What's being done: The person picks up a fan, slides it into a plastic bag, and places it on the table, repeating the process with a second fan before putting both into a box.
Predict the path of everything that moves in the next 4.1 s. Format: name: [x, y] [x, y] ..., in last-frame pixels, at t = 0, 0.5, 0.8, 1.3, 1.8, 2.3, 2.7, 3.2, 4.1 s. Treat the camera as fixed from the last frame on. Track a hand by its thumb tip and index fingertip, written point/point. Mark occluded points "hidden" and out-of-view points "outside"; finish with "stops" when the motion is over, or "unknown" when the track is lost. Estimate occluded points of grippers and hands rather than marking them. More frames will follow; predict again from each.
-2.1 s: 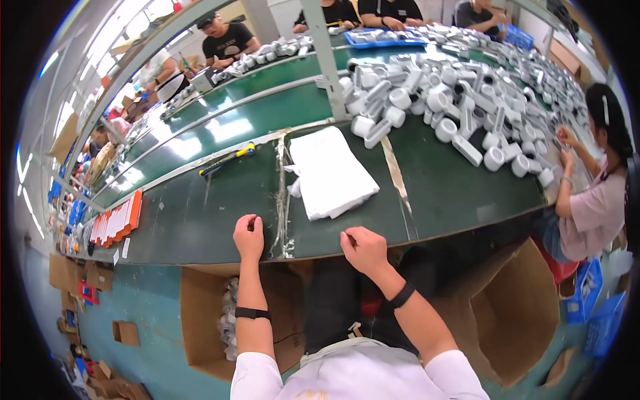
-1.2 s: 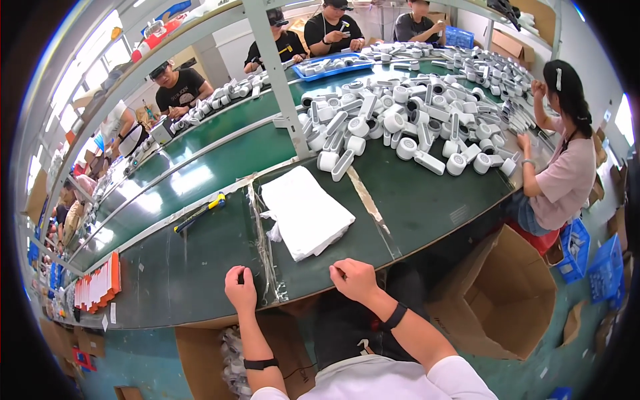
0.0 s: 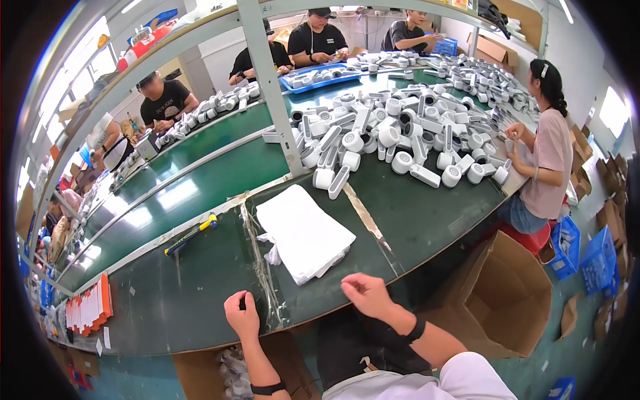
white handheld fan: [415, 170] [415, 170] [412, 173] [389, 216] [385, 219] [384, 220] [387, 229] [361, 279] [349, 276]
left hand: [247, 295]/[244, 294] [242, 297]/[240, 297] [241, 295]/[238, 296] [314, 269]/[308, 263] [317, 262]/[310, 259] [306, 250]/[302, 248] [311, 257]/[304, 251] [308, 246]/[305, 243] [306, 242]/[306, 239]
right hand: [346, 283]/[346, 281] [420, 187]/[431, 171] [417, 194]/[425, 186] [384, 245]/[387, 242] [381, 247]/[383, 244] [380, 249]/[382, 243] [386, 254]/[379, 255] [371, 296]/[362, 279] [364, 291]/[356, 261]

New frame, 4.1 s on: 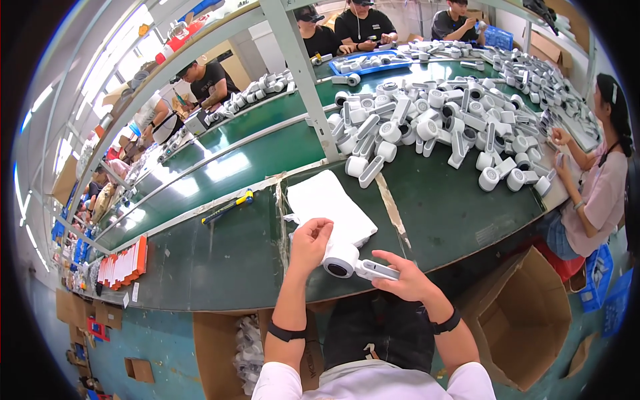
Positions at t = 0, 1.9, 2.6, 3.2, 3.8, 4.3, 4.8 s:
white handheld fan: [357, 266] [354, 269] [357, 236] [366, 231] [315, 239] [314, 236] [310, 237]
clear plastic bag: [331, 217] [335, 227] [349, 231] [364, 235] [323, 242] [319, 239] [316, 238]
left hand: [328, 226]/[330, 224] [335, 235]/[338, 233] [362, 261]/[368, 253] [353, 275]/[350, 256] [312, 248]/[329, 237] [304, 245]/[328, 241] [307, 244]/[326, 237]
right hand: [374, 284]/[374, 252] [380, 283]/[371, 238] [367, 264]/[377, 234] [369, 255]/[371, 241] [374, 251]/[374, 247] [361, 263]/[366, 256] [339, 278]/[345, 265]

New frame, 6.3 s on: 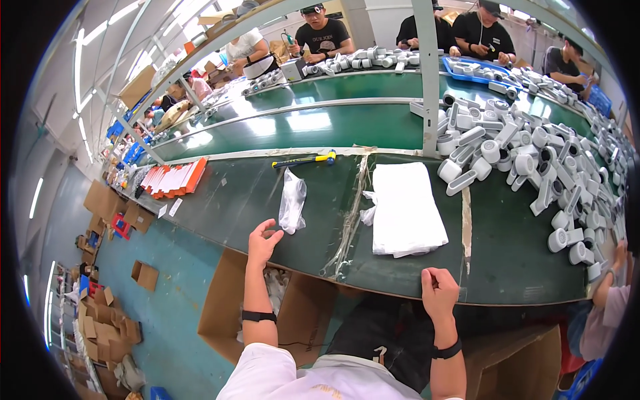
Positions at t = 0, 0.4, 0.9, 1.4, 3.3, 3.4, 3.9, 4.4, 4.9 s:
left hand: [282, 233]/[273, 220] [273, 224]/[273, 221] [276, 232]/[270, 222] [292, 231]/[291, 215] [275, 237]/[267, 230] [279, 238]/[268, 228] [297, 236]/[281, 215] [289, 231]/[282, 217] [291, 237]/[280, 224]

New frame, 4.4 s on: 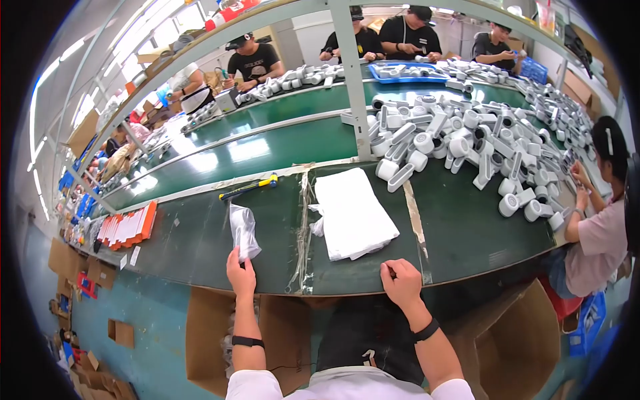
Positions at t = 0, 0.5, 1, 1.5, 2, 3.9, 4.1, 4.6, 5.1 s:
white handheld fan: [407, 171] [407, 171] [420, 175] [439, 219] [430, 236] [421, 237] [422, 236] [421, 235] [427, 237]
left hand: [247, 258]/[238, 246] [250, 264]/[237, 253] [254, 262]/[237, 251] [274, 257]/[251, 244] [366, 244]/[364, 242] [355, 245]/[348, 239] [349, 238]/[347, 235] [350, 230]/[349, 226] [360, 230]/[361, 227]
right hand: [385, 265]/[387, 265] [408, 186]/[417, 189] [417, 175]/[426, 187] [444, 234]/[434, 237] [412, 254]/[422, 246] [406, 258]/[420, 246] stops

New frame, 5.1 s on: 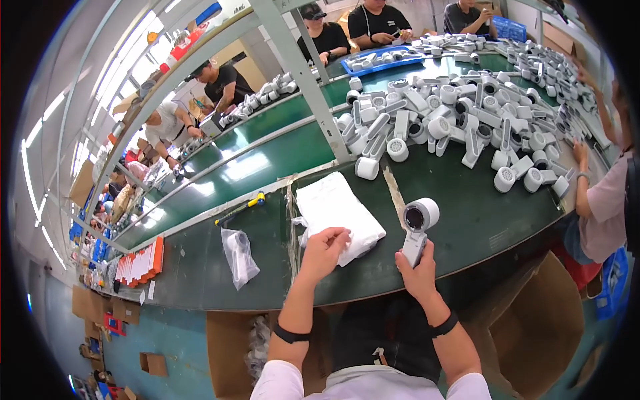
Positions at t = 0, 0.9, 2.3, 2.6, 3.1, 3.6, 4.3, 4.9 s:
white handheld fan: [417, 231] [409, 240] [379, 260] [381, 278] [378, 256] [380, 239] [372, 241] [294, 250]
clear plastic bag: [340, 218] [359, 245] [368, 228] [360, 232] [370, 228] [376, 224] [371, 237] [292, 248]
left hand: [345, 236]/[346, 232] [353, 242]/[358, 240] [357, 242]/[361, 236] [351, 230]/[356, 228] [359, 236]/[364, 232] [381, 260]/[381, 252] [369, 263]/[372, 247] [284, 263]/[293, 260]
right hand: [398, 255]/[413, 239] [391, 265]/[409, 242] [384, 273]/[383, 246] [387, 289]/[389, 250] [382, 268]/[384, 243] [380, 253]/[399, 224] [371, 257]/[378, 242] [355, 285]/[355, 278]

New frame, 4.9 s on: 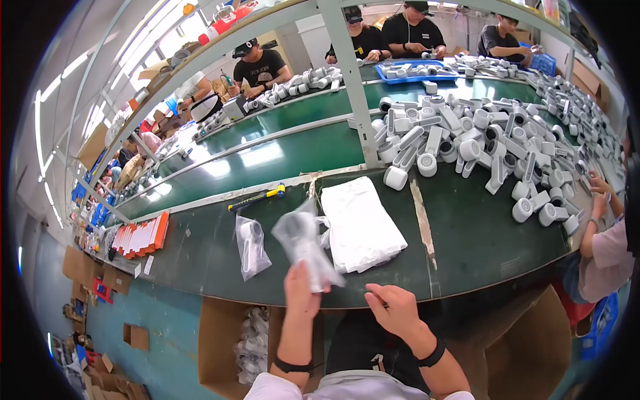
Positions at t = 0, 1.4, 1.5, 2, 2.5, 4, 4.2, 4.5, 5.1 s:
white handheld fan: [250, 245] [250, 245] [250, 245] [250, 245] [250, 245] [231, 252] stops
white handheld fan: [309, 248] [250, 246] stops
clear plastic bag: [251, 247] [236, 251] stops
clear plastic bag: [307, 246] [253, 247] stops
left hand: [299, 261]/[309, 259] [231, 265]/[225, 260] [228, 268]/[224, 265] [227, 279]/[223, 278] [231, 267]/[230, 264] [237, 281]/[226, 276] [237, 282]/[227, 275] [242, 282]/[226, 273] [239, 278]/[225, 269]
right hand: [371, 293]/[372, 286] [416, 265]/[416, 265] stops

